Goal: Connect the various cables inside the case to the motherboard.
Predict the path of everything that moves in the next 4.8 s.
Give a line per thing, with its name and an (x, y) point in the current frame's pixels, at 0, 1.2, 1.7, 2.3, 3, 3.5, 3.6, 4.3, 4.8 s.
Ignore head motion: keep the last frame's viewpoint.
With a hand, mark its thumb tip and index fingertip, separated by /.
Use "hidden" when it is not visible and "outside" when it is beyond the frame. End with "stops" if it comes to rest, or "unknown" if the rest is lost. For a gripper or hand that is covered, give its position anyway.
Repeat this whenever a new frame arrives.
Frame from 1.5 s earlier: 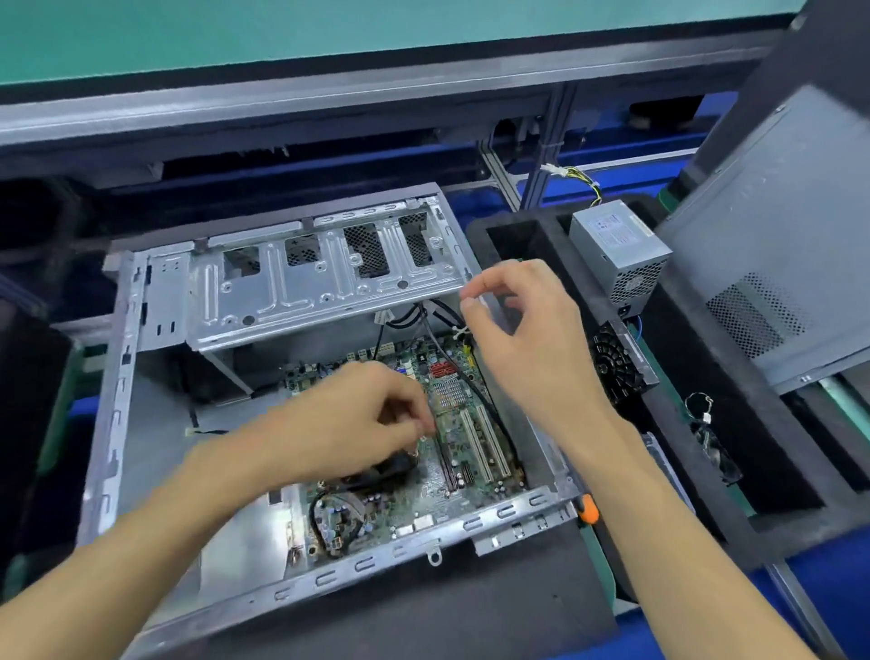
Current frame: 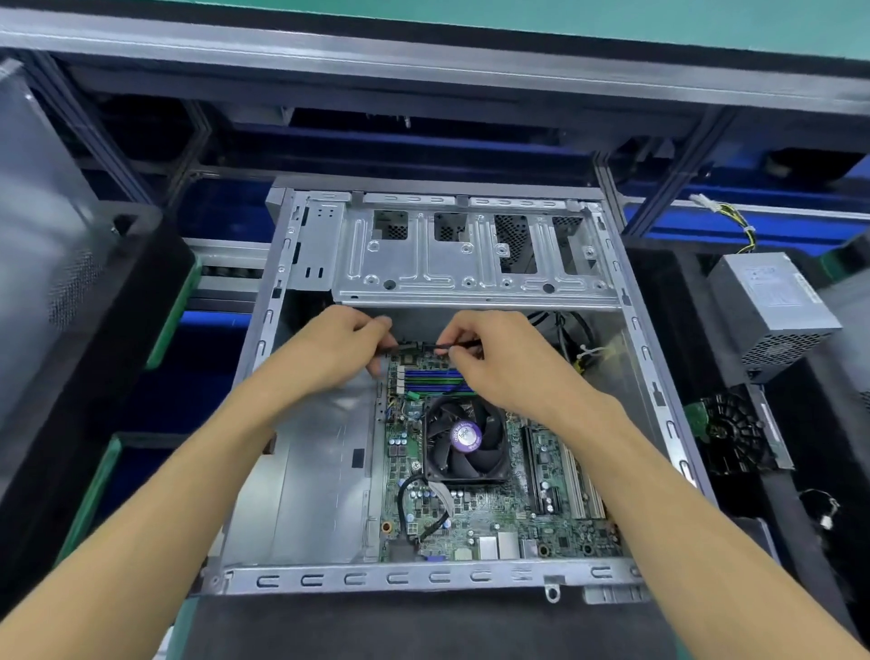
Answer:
black cable with green connector: (424, 347) (463, 381) (448, 395) (440, 389) (422, 339) (423, 309) (421, 312) (410, 338) (397, 350)
black sleeved cable tied with a yellowish clip: (378, 419) (378, 419) (378, 419) (378, 419) (378, 419) (378, 419) (378, 419) (378, 419) (296, 398)
left hand: (386, 313)/(395, 345) (410, 367)/(415, 365) (383, 402)/(399, 402) (410, 376)/(401, 383) (409, 338)/(417, 337) (405, 313)/(422, 306) (405, 314)/(419, 309) (411, 377)/(418, 380) (397, 432)/(422, 396)
right hand: (452, 349)/(438, 351) (478, 340)/(474, 349) (461, 368)/(477, 406) (449, 357)/(462, 383) (426, 344)/(417, 336) (433, 319)/(421, 310) (432, 319)/(422, 311) (418, 335)/(411, 332) (399, 341)/(403, 347)

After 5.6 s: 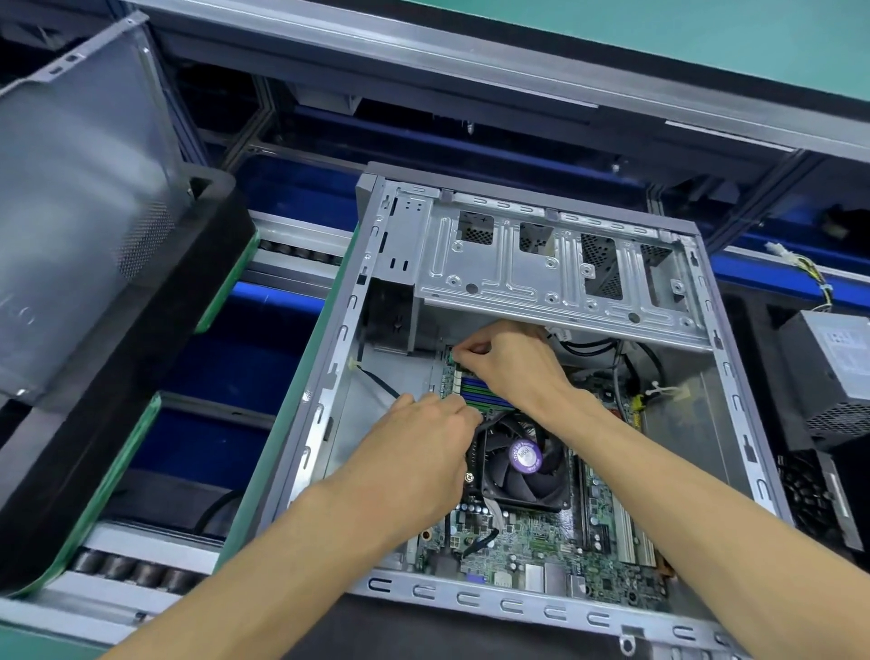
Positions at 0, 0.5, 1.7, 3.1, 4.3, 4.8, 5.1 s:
black cable with green connector: (453, 355) (451, 358) (462, 352) (457, 360) (447, 357) (446, 352) (497, 365)
left hand: (463, 437)/(484, 409) (466, 438)/(485, 409) (456, 431)/(479, 405) (462, 434)/(478, 410) (459, 435)/(472, 421) (454, 433)/(470, 421) (484, 387)/(512, 374)
right hand: (457, 349)/(455, 352) (454, 351)/(453, 356) (452, 344)/(455, 345) (451, 355)/(452, 351) (448, 355)/(460, 361) (457, 360)/(454, 356) (559, 370)/(535, 365)

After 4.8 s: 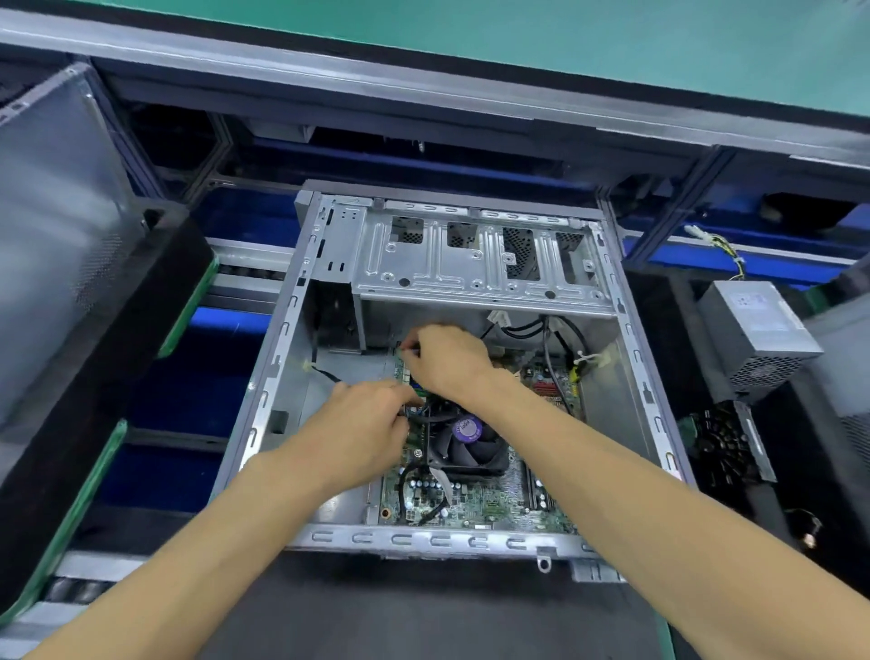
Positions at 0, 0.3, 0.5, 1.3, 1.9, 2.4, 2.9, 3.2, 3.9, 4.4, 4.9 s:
black cable with green connector: (406, 352) (449, 356) (487, 373) (487, 373) (487, 373) (514, 378) (521, 374) (523, 365) (531, 371) (531, 371) (525, 368)
black sleeved cable tied with a yellowish clip: (330, 377) (358, 376) stops
left hand: (399, 412)/(416, 402) (421, 367)/(449, 354) (460, 347)/(451, 328) (520, 322)/(490, 336) (505, 338)/(505, 341) (546, 368)/(531, 366) (573, 367)/(565, 369) (510, 363)/(525, 370) (619, 519)/(597, 499) (610, 505)/(594, 493) (523, 390)/(522, 365)
right hand: (404, 351)/(403, 349) (478, 341)/(461, 341) (619, 317)/(616, 290) (628, 335)/(639, 300) (628, 336)/(636, 300) (628, 336)/(634, 301) (629, 336)/(635, 301) (630, 336)/(637, 301) (630, 336)/(638, 301) (627, 337)/(637, 301) (563, 351)/(547, 336)

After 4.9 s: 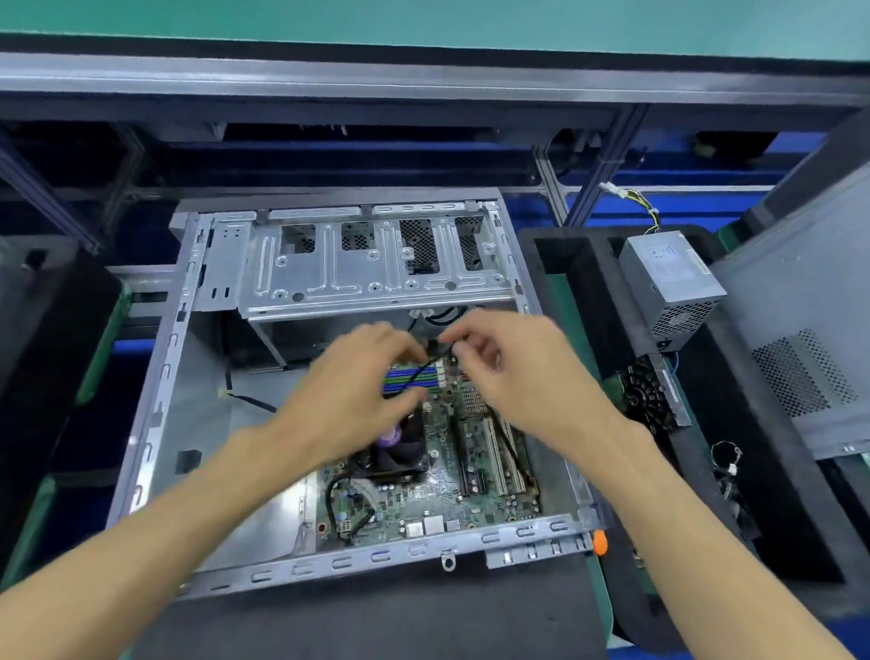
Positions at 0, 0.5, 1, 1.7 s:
black cable with green connector: (424, 367) (373, 376) (383, 391) (379, 397)
left hand: (427, 389)/(426, 363) (336, 414)/(325, 416) (337, 400)/(341, 408) (147, 442)/(166, 411)
right hand: (458, 346)/(441, 332) (418, 345)/(423, 358) (432, 386)/(432, 393) (584, 409)/(571, 375)

